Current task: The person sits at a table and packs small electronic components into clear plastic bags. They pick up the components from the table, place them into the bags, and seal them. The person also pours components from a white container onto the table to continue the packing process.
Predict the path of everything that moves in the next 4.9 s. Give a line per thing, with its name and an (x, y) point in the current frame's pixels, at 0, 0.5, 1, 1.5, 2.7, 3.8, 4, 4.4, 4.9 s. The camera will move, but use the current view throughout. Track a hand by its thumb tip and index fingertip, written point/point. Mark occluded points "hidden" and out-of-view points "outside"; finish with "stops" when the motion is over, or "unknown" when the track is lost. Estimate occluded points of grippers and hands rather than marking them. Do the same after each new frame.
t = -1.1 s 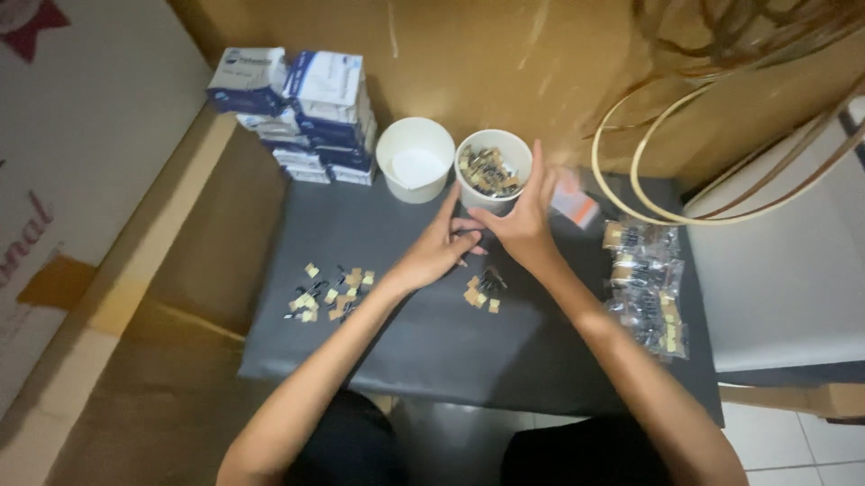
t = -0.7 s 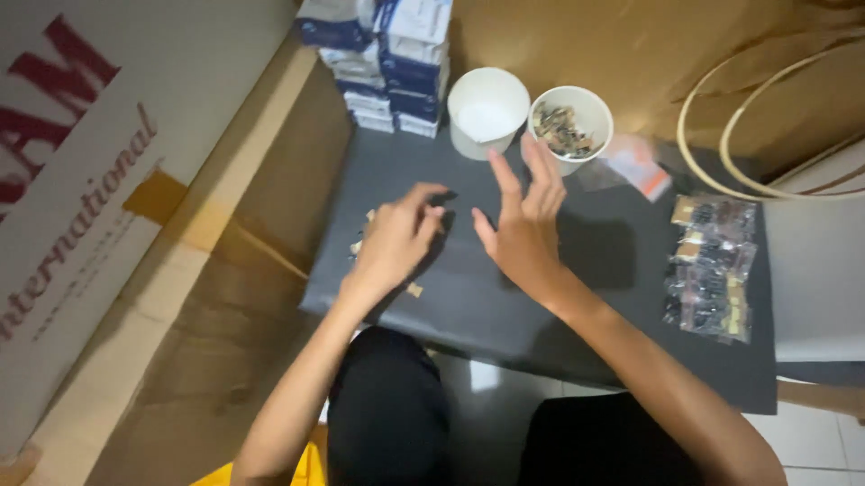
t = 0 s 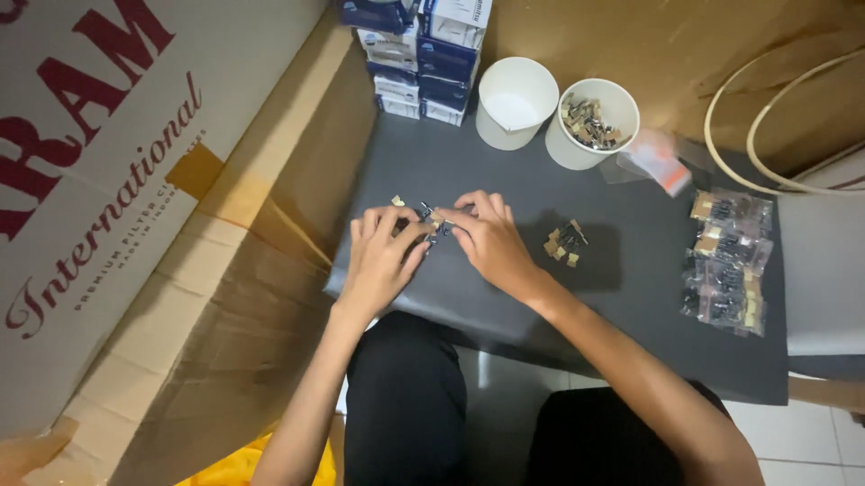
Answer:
small black and tan component: hidden hidden hidden hidden hidden (452, 199) (488, 206) (557, 224) hidden
small black and tan component: hidden hidden hidden hidden hidden (461, 216) (494, 219) (570, 226) (576, 236)
left hand: (427, 245)/(432, 236) (433, 231)/(432, 227) (469, 243)/(463, 234) (548, 223)/(546, 223) (483, 200)/(483, 202) (435, 204)/(434, 203) (471, 210)/(465, 209) (548, 227)/(541, 227) (551, 235)/(543, 233)
right hand: (455, 231)/(439, 217) (462, 231)/(459, 218) (474, 231)/(482, 232) (557, 221)/(563, 226) (570, 216)/(568, 207) (475, 214)/(475, 215) (510, 218)/(506, 218) (583, 231)/(574, 221) (589, 230)/(583, 223)

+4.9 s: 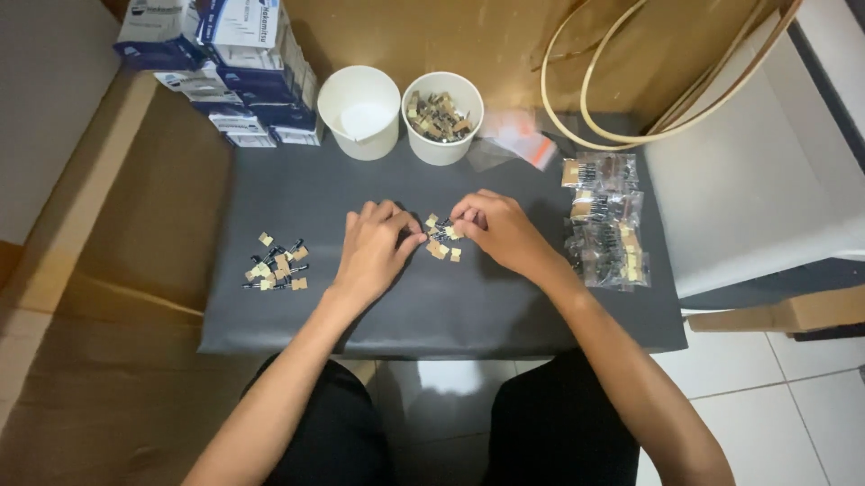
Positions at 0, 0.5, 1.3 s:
left hand: (421, 237)/(414, 237) (459, 213)/(453, 202) (531, 187)/(530, 157)
right hand: (461, 224)/(454, 218) (515, 187)/(525, 162) (555, 138)/(564, 137)

